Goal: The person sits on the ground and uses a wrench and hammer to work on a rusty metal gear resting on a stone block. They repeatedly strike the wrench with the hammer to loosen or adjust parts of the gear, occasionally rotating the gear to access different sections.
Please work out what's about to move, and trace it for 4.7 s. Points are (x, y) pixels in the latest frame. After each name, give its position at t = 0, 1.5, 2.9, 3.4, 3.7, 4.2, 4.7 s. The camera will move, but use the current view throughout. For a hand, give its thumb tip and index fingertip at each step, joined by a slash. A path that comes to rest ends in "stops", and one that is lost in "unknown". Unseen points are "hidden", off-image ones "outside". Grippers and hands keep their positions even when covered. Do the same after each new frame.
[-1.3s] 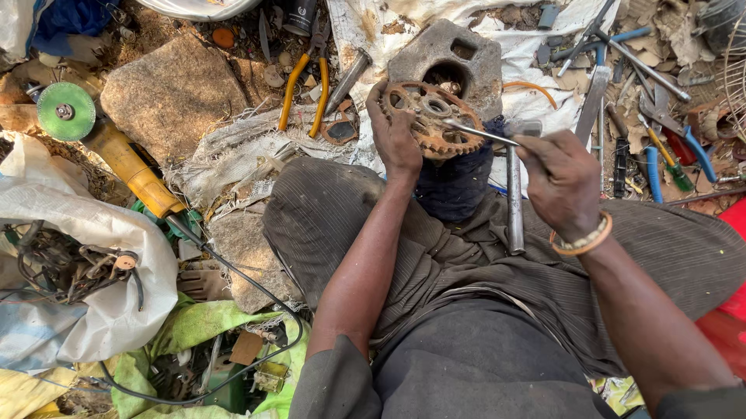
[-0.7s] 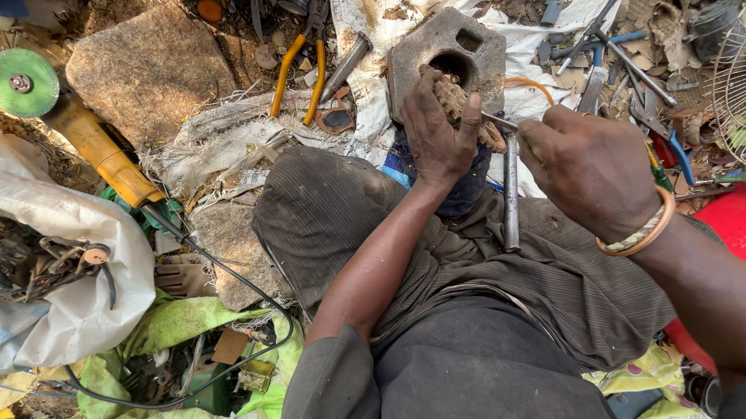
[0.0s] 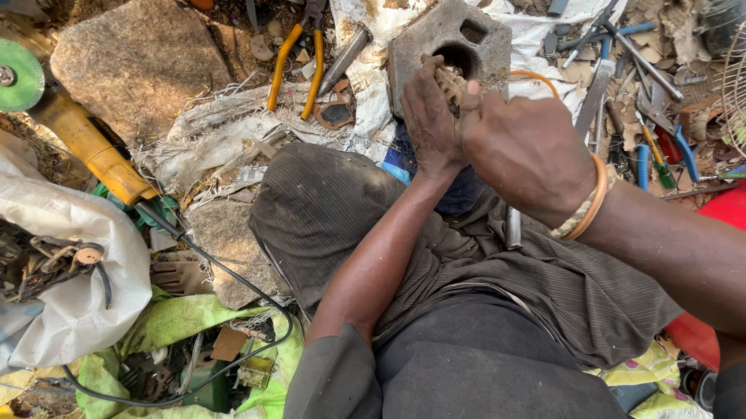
rusty metal gear: (450, 88) (476, 110) (472, 113) (467, 110) (465, 95) stops
silver combination wrench: hidden (730, 339) (478, 48) (503, 96) (519, 125) (528, 110) (512, 113)
left hand: (481, 93)/(438, 59) (469, 73)/(450, 46) (475, 65)/(456, 27) (439, 53)/(443, 33) (428, 48)/(431, 27) (428, 48)/(426, 30) (436, 49)/(431, 27)
right hand: (486, 129)/(501, 129) (560, 233)/(568, 207) outside/(469, 4) (488, 41)/(470, 75) (584, 150)/(547, 150) (584, 94)/(559, 108) (533, 112)/(535, 127)

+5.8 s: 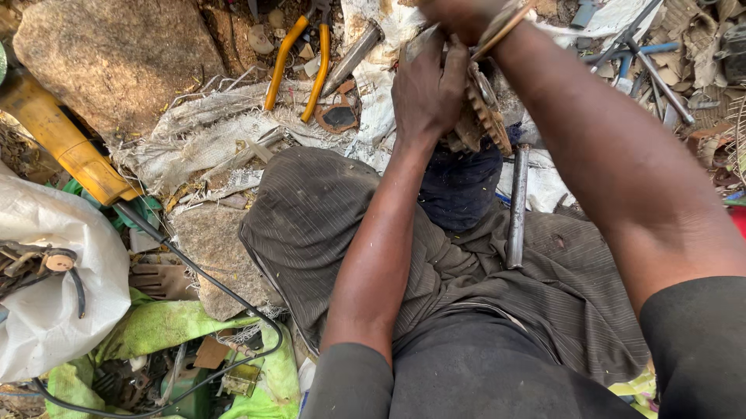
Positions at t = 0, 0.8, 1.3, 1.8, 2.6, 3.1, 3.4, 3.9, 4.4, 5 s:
rusty metal gear: (483, 105) (481, 97) (483, 94) (469, 81) (484, 116) (486, 109) (485, 103) (480, 112) (481, 108) (484, 107)
silver combination wrench: (523, 77) (540, 137) (521, 142) (521, 123) (576, 189) (584, 181) (581, 179) (571, 175) (569, 168) (566, 176)
left hand: (451, 54)/(445, 32) (446, 52)/(450, 27) (449, 50)/(450, 21) (438, 48)/(436, 15) (476, 133)/(459, 118) (481, 127)/(461, 94) (475, 124)/(455, 86) (473, 131)/(455, 116) (473, 124)/(468, 112) (235, 363)/(218, 362)

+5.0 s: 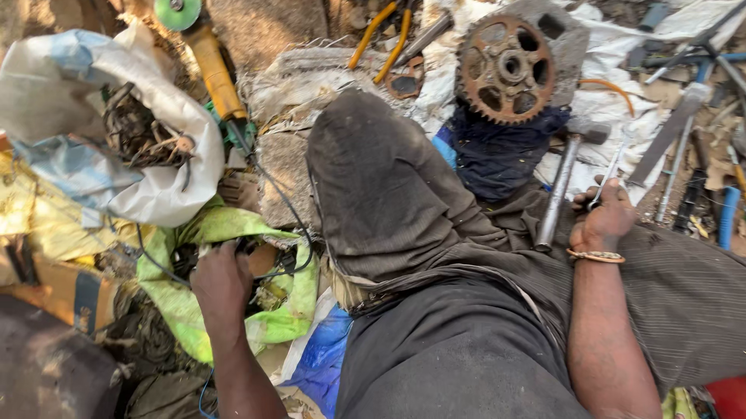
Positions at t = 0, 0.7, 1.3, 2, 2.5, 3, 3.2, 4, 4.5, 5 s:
rusty metal gear: (508, 69) (508, 69) (505, 68) (510, 69) (506, 56) (506, 46) (536, 51) (549, 57) (537, 77) (547, 65)
silver combination wrench: (610, 172) (617, 155) (560, 122) (544, 110) (542, 119) (573, 92) (624, 53) (622, 52) (607, 100) (616, 54)
metal-handled hammer: (564, 172) (564, 172) (564, 172) (564, 172) (564, 172) (564, 172) (564, 172) (739, 137) outside (719, 97)
left hand: (255, 244)/(243, 237) (414, 209)/(404, 199) (495, 24)/(475, 11) (499, 30)/(480, 13) (511, 119)/(536, 57) (550, 67)/(552, 41) (562, 55)/(552, 55) (560, 63)/(553, 55) (551, 67)/(553, 56) (559, 59)/(553, 48)
right hand: (615, 179)/(599, 181) (612, 174)/(603, 171) (565, 142)/(583, 131) (545, 125)/(557, 116) (544, 128)/(555, 120) (613, 163)/(608, 160) (591, 164)/(596, 162) (680, 160)/outside outside (702, 143)/(739, 112)

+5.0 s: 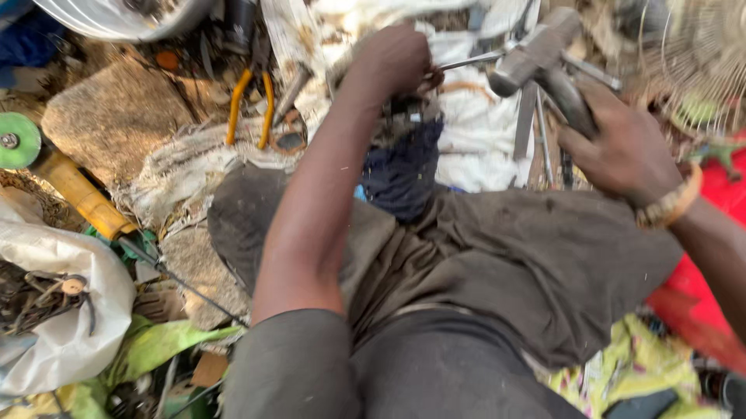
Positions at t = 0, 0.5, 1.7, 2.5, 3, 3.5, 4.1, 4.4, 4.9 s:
rusty metal gear: (420, 84) (428, 94) (426, 94) (419, 90) (382, 99) (385, 106) (380, 106) (380, 109) (386, 102)
silver combination wrench: (472, 61) hidden (474, 91) (470, 95) (449, 106) (447, 112) (446, 110) (444, 114) (451, 112)
metal-handled hammer: (559, 87) (595, 84) (539, 119) (488, 175) (483, 160) (479, 170) (489, 157) (492, 137) (447, 124)
yellow-handled screwdriver: hidden hidden hidden hidden hidden hidden hidden (474, 173) (563, 75)
left hand: (428, 77)/(419, 69) (438, 79)/(426, 72) (420, 82)/(421, 73) (421, 86)/(417, 79) (398, 143)/(411, 123) (393, 145)/(409, 128) (392, 146)/(404, 130) (390, 145)/(402, 132) (393, 146)/(409, 126)
right hand: (563, 127)/(580, 93) (595, 124)/(615, 107) (537, 138)/(544, 124) (479, 176)/(496, 168) (496, 112)/(502, 118) (450, 156)/(453, 148) (474, 159)/(475, 158) (505, 182)/(512, 182) (556, 128)/(575, 120)

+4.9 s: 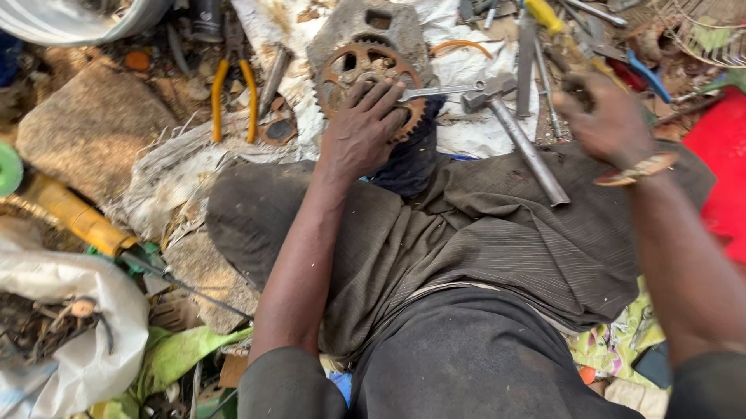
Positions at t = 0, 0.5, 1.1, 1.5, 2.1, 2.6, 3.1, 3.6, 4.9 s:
rusty metal gear: (372, 90) (367, 113) (374, 94) (375, 93) (380, 93) (378, 93) (378, 97) (376, 95) (376, 87)
silver combination wrench: (443, 91) (432, 101) (400, 45) (402, 88) (431, 122) (443, 105) (422, 50) (415, 120) (433, 106)
yellow-handled screwdriver: (556, 30) (546, 19) stops
left hand: (386, 136)/(400, 112) (365, 84)/(341, 55) (362, 62)/(330, 55) (362, 57)/(329, 43) (364, 58)/(334, 38) stops
right hand: (556, 93)/(574, 80) (463, 81)/(464, 82) outside (438, 73)/(437, 77) (459, 145)/(459, 132) (471, 111)/(473, 104) (428, 19)/(431, 2) (400, 111)/(410, 108) (463, 122)/(460, 128)

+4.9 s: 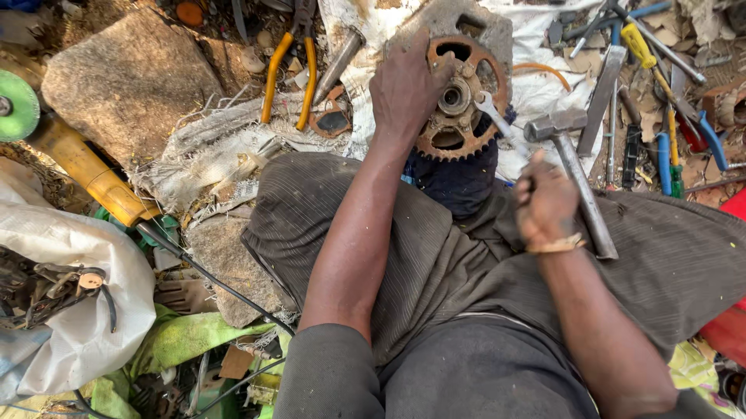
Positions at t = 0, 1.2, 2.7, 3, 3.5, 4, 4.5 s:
silver combination wrench: (506, 130) (524, 98) (520, 72) (507, 135) (496, 143) (524, 108) (521, 57)
left hand: (452, 63)/(425, 32) (457, 61)/(429, 32) (460, 69)/(428, 42) (454, 64)/(427, 34) (428, 51)/(421, 47) (425, 45)/(421, 59) (430, 44)/(425, 53)
right hand: (534, 155)/(528, 159) (577, 71)/(571, 66) (565, 5)/(547, 10) (532, 164)/(531, 145) (508, 176)/(506, 163) (568, 103)/(578, 97) (518, 28)/(526, 35)

